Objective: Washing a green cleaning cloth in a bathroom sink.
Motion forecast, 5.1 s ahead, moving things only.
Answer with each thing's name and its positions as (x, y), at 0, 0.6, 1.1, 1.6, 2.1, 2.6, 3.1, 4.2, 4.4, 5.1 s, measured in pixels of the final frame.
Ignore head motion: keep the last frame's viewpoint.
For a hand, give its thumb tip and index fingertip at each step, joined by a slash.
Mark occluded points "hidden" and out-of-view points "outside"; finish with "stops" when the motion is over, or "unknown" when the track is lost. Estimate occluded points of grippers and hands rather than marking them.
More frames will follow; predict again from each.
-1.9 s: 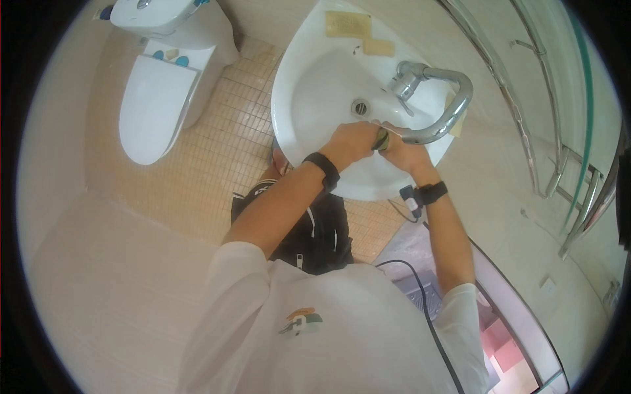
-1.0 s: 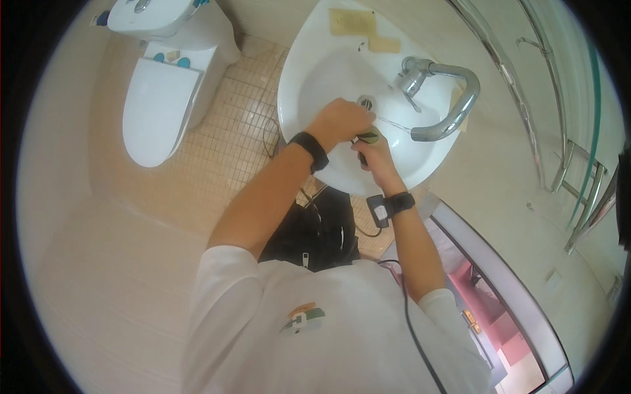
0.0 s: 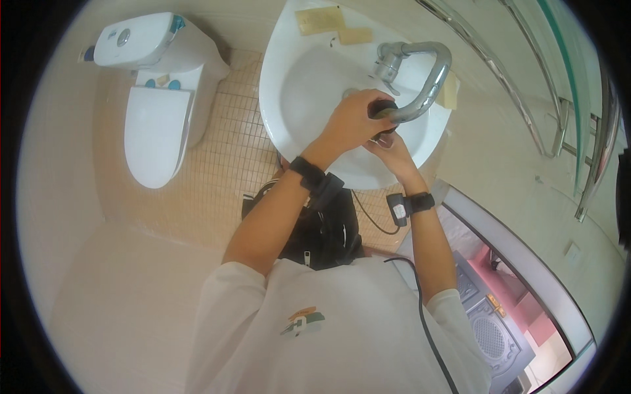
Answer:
green cleaning cloth with black trim: (383, 115) (356, 118) (366, 121) (359, 125) (322, 126) (330, 142) (359, 129) (338, 131) (332, 133) (338, 132)
left hand: (392, 125)/(390, 102) (353, 101)/(348, 92) (368, 115)/(361, 100) (368, 123)/(360, 103) (329, 128)/(317, 109) (340, 146)/(329, 126) (367, 136)/(364, 117) (333, 111)/(321, 104) (321, 112)/(321, 116) (334, 118)/(336, 115)
right hand: (364, 142)/(370, 127) (430, 137)/(394, 123) (436, 140)/(398, 125) (392, 134)/(382, 133) (370, 117)/(359, 113) (363, 141)/(359, 122) (343, 145)/(350, 118) (345, 143)/(337, 134) (347, 147)/(339, 126) (333, 150)/(333, 122)

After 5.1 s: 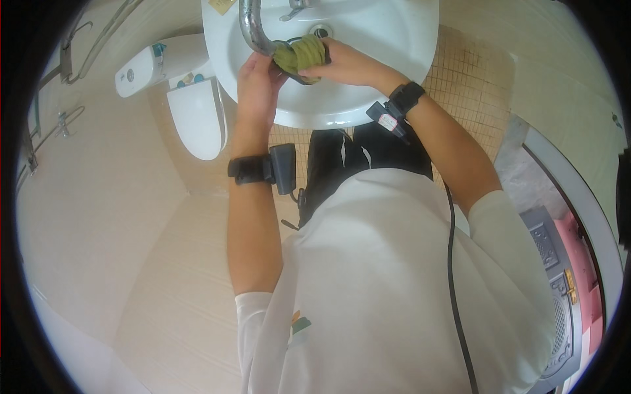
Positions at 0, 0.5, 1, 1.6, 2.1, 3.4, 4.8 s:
green cleaning cloth with black trim: (299, 57) (305, 53) (298, 65) (285, 62) (279, 70) (317, 69) (323, 78)
left hand: (268, 47)/(279, 44) (275, 63)/(267, 43) (278, 44)/(278, 39) (251, 49)/(267, 38) (238, 58)/(255, 55) (289, 50)/(334, 59) (305, 75)/(312, 68)
right hand: (304, 76)/(308, 50) (294, 62)/(304, 57) (290, 50)/(295, 66) (293, 92)/(294, 56) (298, 90)/(291, 61) (336, 62)/(312, 52) (324, 94)/(323, 86)

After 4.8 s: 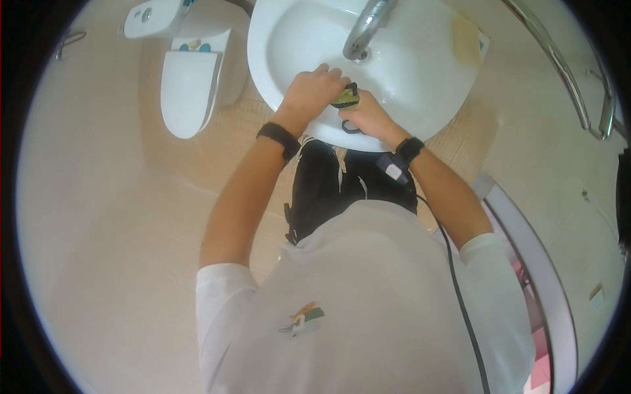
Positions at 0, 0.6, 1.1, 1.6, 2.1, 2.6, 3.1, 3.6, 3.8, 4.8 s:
green cleaning cloth with black trim: (346, 98) (354, 87) (354, 80) (352, 77) (348, 75) (341, 75) (336, 62) (323, 68) (327, 73) (339, 77)
left hand: (331, 88)/(340, 83) (333, 80)/(343, 74) (350, 96)/(343, 61) (358, 60)/(343, 53) (344, 44)/(345, 55) (312, 41)/(335, 48) (296, 51)/(310, 53) (297, 46)/(303, 56) (309, 43)/(320, 53) (311, 26)/(334, 36)
right hand: (341, 113)/(341, 105) (343, 106)/(348, 102) (352, 101)/(360, 77) (338, 95)/(352, 68) (335, 98)/(339, 68) (338, 96)/(339, 69) (344, 74)/(345, 46) (338, 94)/(343, 60) (340, 98)/(346, 65) (328, 106)/(327, 82)

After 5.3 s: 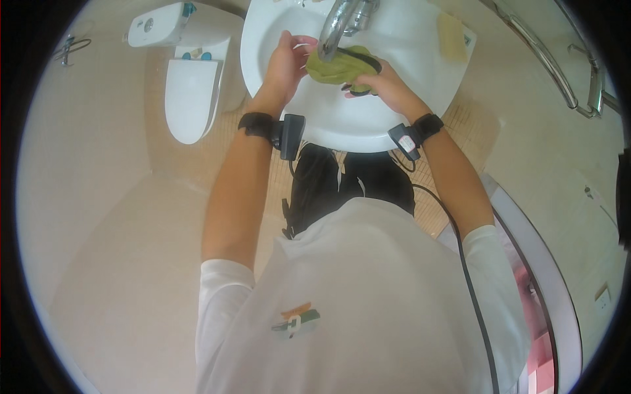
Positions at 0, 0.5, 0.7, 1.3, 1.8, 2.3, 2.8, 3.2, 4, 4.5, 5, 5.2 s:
green cleaning cloth with black trim: (343, 67) (345, 80) (349, 79) (346, 89) (344, 73) (347, 75) (354, 76) (350, 83) (345, 87) (339, 88) (366, 83) (377, 68)
left hand: (286, 32)/(315, 40) (336, 62)/(356, 76) (338, 57)/(362, 73) (345, 77)/(351, 81) (327, 55)/(332, 66) (302, 44)/(316, 49) (342, 57)/(358, 64) (340, 54)/(359, 71) (329, 76)/(331, 72) (324, 83)/(328, 75) (353, 86)/(353, 70) (375, 62)/(367, 46)
right hand: (353, 78)/(345, 63) (354, 88)/(351, 66) (361, 85)/(357, 58) (364, 70)/(346, 57) (358, 67)/(357, 56) (367, 74)/(354, 53) (375, 59)/(357, 46) (377, 58)/(368, 50) (337, 104)/(340, 102) (332, 112)/(337, 108) (373, 103)/(376, 90) (374, 99)/(377, 88)

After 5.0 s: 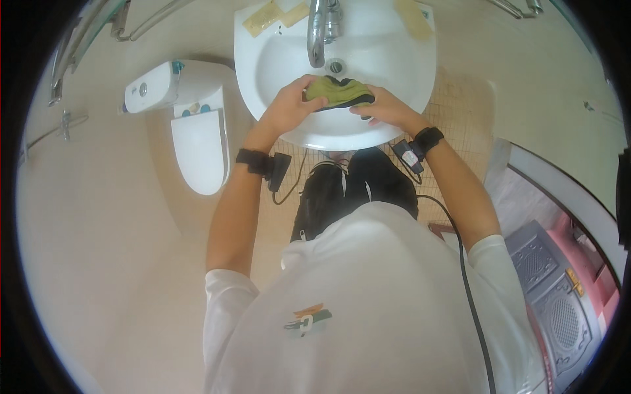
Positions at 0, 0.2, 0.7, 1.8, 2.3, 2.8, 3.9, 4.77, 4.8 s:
green cleaning cloth with black trim: (338, 94) (342, 76) (334, 55) (349, 62) (349, 67) (346, 68) (364, 72) (362, 86) (361, 86)
left hand: (326, 102)/(321, 86) (336, 72)/(325, 59) (334, 28)/(327, 25) (331, 35)/(350, 40) (329, 40)/(351, 46) (313, 48)/(339, 45) (345, 58)/(373, 68) (349, 84)/(353, 75) (348, 83)/(352, 74)
right hand: (352, 110)/(352, 95) (351, 106)/(352, 93) (323, 81)/(343, 56) (339, 85)/(343, 74) (337, 95)/(340, 76) (350, 83)/(347, 77) (379, 73)/(369, 49) (357, 98)/(359, 94) (355, 100)/(358, 97)

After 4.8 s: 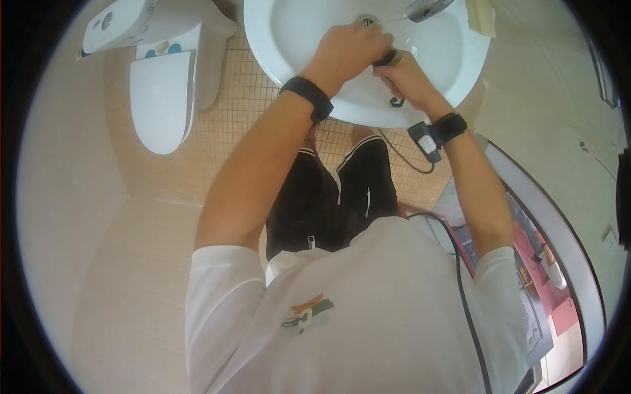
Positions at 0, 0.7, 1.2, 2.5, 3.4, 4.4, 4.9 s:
green cleaning cloth with black trim: (388, 58) (374, 67) (396, 80) (375, 64) (404, 77) (403, 94) (399, 103)
left hand: (370, 47)/(381, 39) (351, 21)/(356, 33) (412, 50)/(419, 85) (355, 60)/(359, 47) (367, 88)/(376, 66) (369, 88)/(382, 65) (388, 94)/(390, 74)
right hand: (375, 73)/(377, 71) (397, 87)/(395, 60) (419, 66)/(405, 41) (365, 77)/(370, 68) (437, 53)/(418, 51) (407, 55)/(391, 56) (380, 125)/(382, 84)

